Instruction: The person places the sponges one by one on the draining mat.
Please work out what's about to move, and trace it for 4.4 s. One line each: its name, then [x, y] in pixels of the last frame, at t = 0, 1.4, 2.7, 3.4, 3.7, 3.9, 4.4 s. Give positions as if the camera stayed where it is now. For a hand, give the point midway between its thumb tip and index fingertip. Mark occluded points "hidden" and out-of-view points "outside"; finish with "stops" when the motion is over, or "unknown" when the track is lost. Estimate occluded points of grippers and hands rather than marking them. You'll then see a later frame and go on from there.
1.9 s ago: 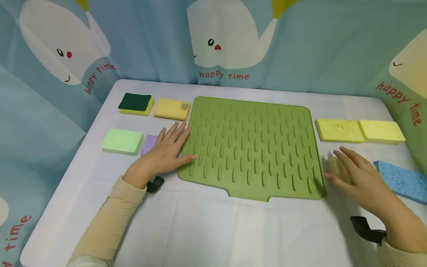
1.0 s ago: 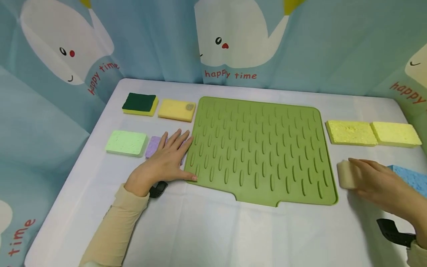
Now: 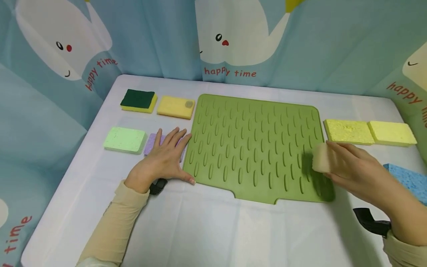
beige sponge: [332, 159] [292, 153] [254, 152] [232, 150] [225, 152] [219, 154] [207, 158]
right hand: [335, 158] [293, 153] [252, 151] [231, 151] [225, 153] [219, 155] [207, 160]

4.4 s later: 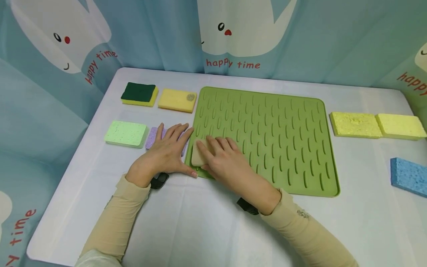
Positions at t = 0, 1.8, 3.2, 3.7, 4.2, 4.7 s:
beige sponge: [209, 154] [206, 153] [207, 155] [206, 152] [203, 148] [203, 147]

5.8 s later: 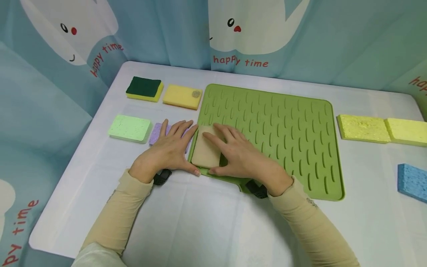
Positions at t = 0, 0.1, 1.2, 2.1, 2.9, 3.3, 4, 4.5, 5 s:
textured yellow sponge: [364, 128] [364, 128] [364, 128] [364, 128] [361, 130] [358, 138] [362, 154] [364, 161] [368, 160]
right hand: [215, 152] [220, 148] [297, 125] [358, 120] [359, 120] [358, 125] [353, 152] [361, 156] [368, 152]

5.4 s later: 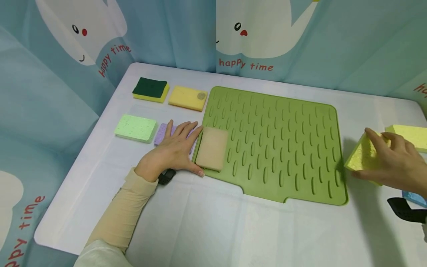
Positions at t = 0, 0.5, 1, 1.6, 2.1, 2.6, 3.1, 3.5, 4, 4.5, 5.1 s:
textured yellow sponge: [369, 158] [347, 148] [322, 144] [312, 139] [307, 140] [303, 145] [287, 149] [278, 150] [267, 153] [260, 153] [253, 155]
right hand: [369, 150] [346, 145] [321, 144] [311, 140] [307, 141] [302, 146] [286, 150] [278, 153] [265, 155] [259, 156] [251, 157]

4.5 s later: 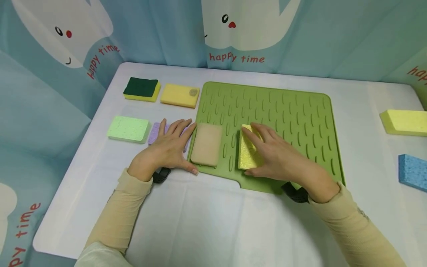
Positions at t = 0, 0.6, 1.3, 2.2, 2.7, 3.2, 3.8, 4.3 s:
textured yellow sponge: [254, 148] [247, 150] [246, 150] [244, 148] stops
right hand: [253, 150] [245, 152] stops

